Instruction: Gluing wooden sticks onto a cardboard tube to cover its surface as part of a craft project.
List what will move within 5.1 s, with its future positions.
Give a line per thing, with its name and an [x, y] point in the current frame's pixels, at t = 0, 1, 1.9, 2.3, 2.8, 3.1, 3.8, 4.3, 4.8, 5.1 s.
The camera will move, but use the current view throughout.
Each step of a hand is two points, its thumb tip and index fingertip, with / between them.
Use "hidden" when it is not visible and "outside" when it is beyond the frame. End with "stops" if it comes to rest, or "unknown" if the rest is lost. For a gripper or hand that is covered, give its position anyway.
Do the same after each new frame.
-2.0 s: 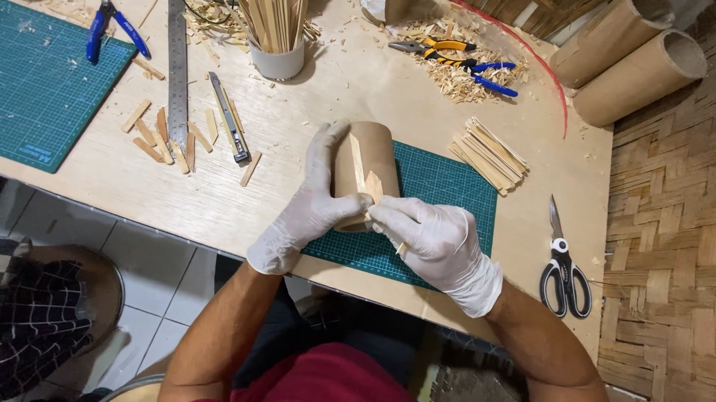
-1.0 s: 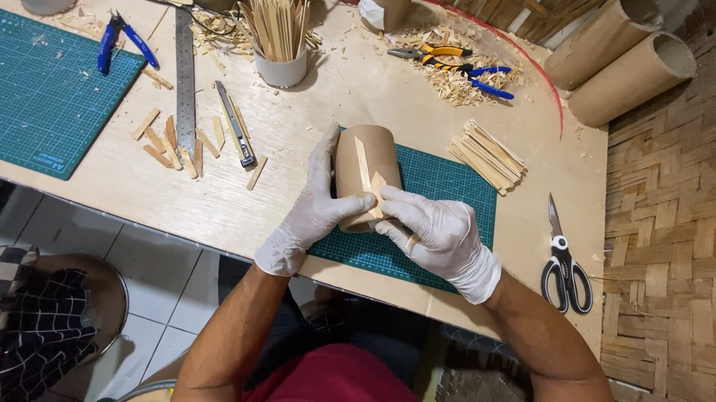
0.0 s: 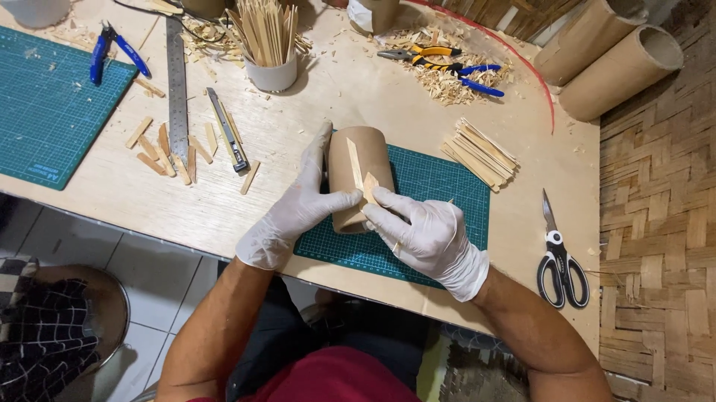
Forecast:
long pointed wooden stick: [396, 245] [398, 245] [401, 241] [400, 239] [401, 240] [398, 242] [414, 179] [383, 171] stops
left hand: [363, 197]/[325, 122] [367, 179]/[344, 112] [367, 184]/[341, 115] [369, 185]/[345, 118] [369, 188]/[358, 137] [367, 185]/[374, 176] stops
right hand: [374, 217]/[364, 207] [374, 215]/[366, 206] [370, 218]/[366, 206] [371, 217]/[367, 207] [369, 218]/[366, 206] [367, 221]/[363, 207] [409, 182]/[391, 140] [374, 145]/[380, 129] [372, 151]/[382, 129] [377, 151]/[384, 123]

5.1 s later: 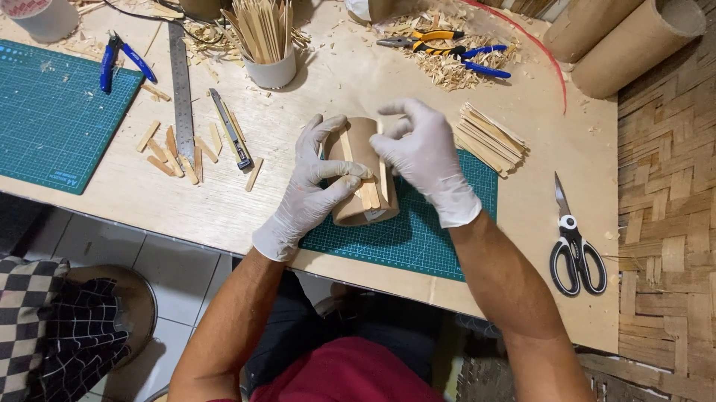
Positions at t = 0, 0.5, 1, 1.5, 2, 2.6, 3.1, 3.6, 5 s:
long pointed wooden stick: [383, 162] [384, 161] [375, 160] [372, 157] [367, 147] [365, 142] [365, 142] [365, 143] [375, 151]
right hand: [374, 141]/[380, 112] [373, 141]/[384, 115] [366, 151]/[372, 125] [364, 145]/[368, 137] [372, 160]/[367, 144] [367, 161]/[361, 142] [368, 163]/[361, 142] [364, 165]/[374, 125] [347, 234]/[360, 194]

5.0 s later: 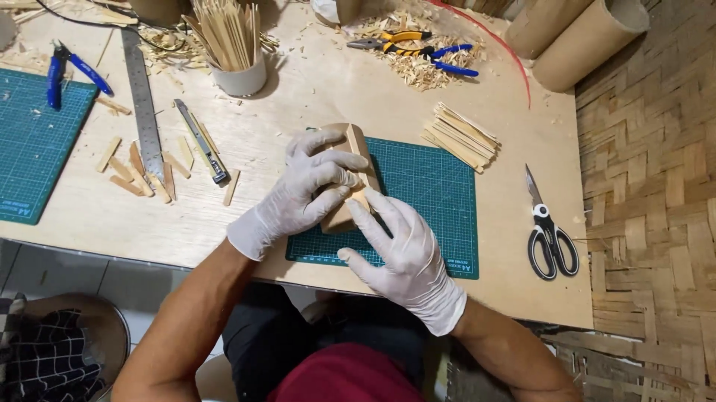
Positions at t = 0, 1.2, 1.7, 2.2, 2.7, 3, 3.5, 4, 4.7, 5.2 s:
short cardboard tube with sticks glued on: [348, 179] [334, 182] stops
left hand: [351, 186]/[361, 182] [289, 128]/[291, 105] [357, 152]/[349, 128] [352, 148]/[346, 128] [350, 146]/[346, 124] [347, 139]/[346, 123] [346, 179]/[285, 125] [359, 183]/[297, 139] [358, 184]/[297, 135] [357, 184]/[303, 139]
right hand: [338, 244]/[349, 203] [324, 230]/[336, 206] [324, 227]/[339, 204] [323, 223]/[336, 203] [320, 227]/[335, 203] [321, 227]/[338, 203] [325, 231]/[339, 205] [325, 233]/[337, 204] [325, 239]/[336, 205] [333, 240]/[347, 204]

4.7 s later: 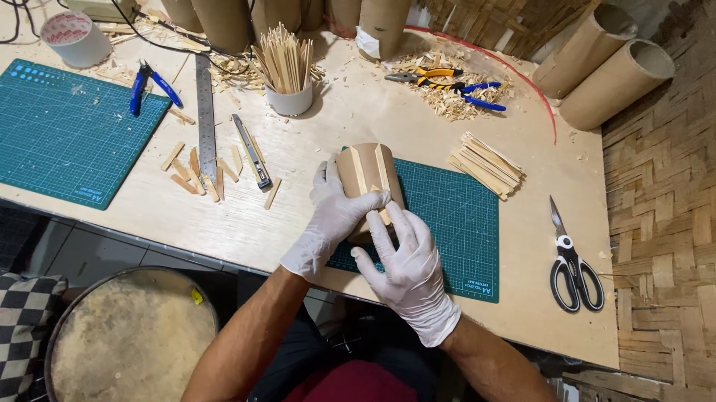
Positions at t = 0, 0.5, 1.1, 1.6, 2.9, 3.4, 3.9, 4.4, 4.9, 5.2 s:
short cardboard tube with sticks glued on: [370, 190] [370, 191] [369, 190] [370, 192] [371, 186] [367, 188] [366, 189] [363, 192] [353, 185] [366, 187]
long pointed wooden stick: [383, 176] [384, 176] [383, 175] [384, 178] [383, 171] [381, 172] [381, 172] [375, 173] [368, 175] [381, 171]
short cut wooden stick piece: [237, 160] [237, 160] [237, 160] [237, 160] [237, 160] [237, 160] [237, 160] [247, 169] [236, 160] [277, 160]
left hand: [388, 199]/[336, 153] [388, 198]/[341, 156] [387, 202]/[339, 158] [385, 197]/[345, 163] [386, 192]/[345, 155] [385, 191]/[341, 155] [385, 194]/[328, 157] [380, 201]/[340, 161] [367, 189]/[335, 170] [384, 192]/[328, 152]
right hand: [355, 246]/[369, 214] [363, 246]/[379, 213] [410, 222]/[411, 213] [483, 189]/[462, 208] [505, 149]/[509, 148] [482, 134]/[484, 131] [273, 111]/[269, 108] [251, 164]/[243, 157] [242, 162]/[226, 157] [251, 100]/[223, 85]

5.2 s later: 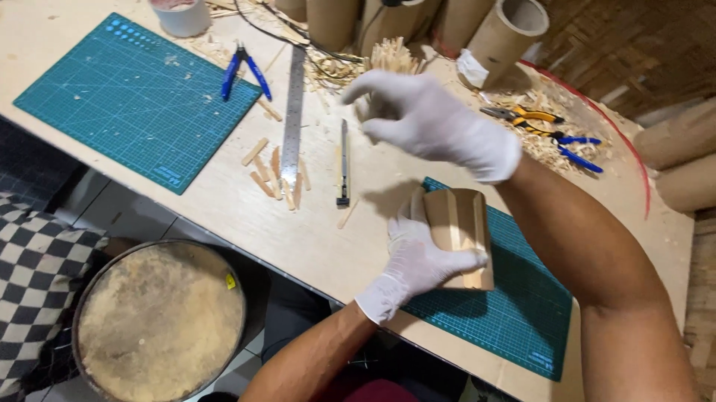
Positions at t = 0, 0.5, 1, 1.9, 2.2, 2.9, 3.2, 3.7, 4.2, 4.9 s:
short cut wooden stick piece: [362, 181] [472, 211] [472, 212] [480, 203] [477, 200] [473, 212] [469, 213] stops
left hand: [484, 253]/[418, 186] [483, 256]/[447, 203] [489, 260]/[452, 207] [492, 257]/[454, 205] [498, 256]/[463, 204] [494, 256]/[456, 204] [494, 257]/[455, 202] [496, 259]/[456, 203] [496, 257]/[451, 200] [491, 256]/[452, 203]
right hand: [368, 125]/[342, 104] [476, 203]/[468, 181] [474, 204]/[474, 194] [492, 220]/[468, 192] [468, 205]/[469, 183] [475, 210]/[464, 196] [465, 210]/[463, 193] [467, 211]/[464, 199] [452, 211]/[458, 201] [455, 209]/[456, 202]

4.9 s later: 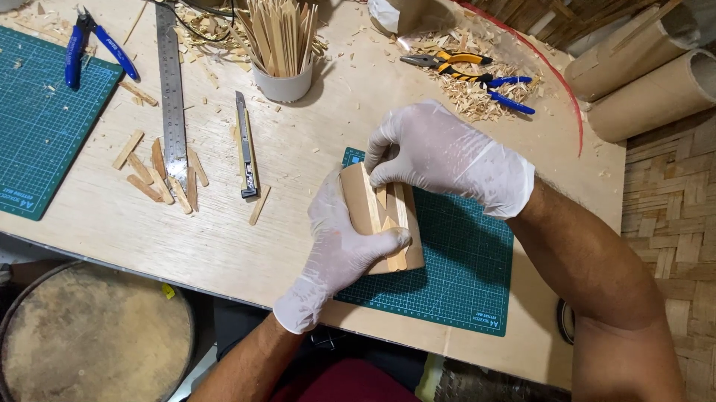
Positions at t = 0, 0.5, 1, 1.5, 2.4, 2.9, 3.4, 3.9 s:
short cut wooden stick piece: [383, 186] [389, 184] [391, 202] [390, 207] hidden hidden hidden hidden
right hand: [370, 182]/[370, 174] [378, 180]/[378, 174] [378, 195]/[377, 188] [381, 200]/[379, 194] [412, 165]/[404, 159] [398, 196]/[389, 187] [400, 203]/[399, 165] [402, 224]/[399, 168]

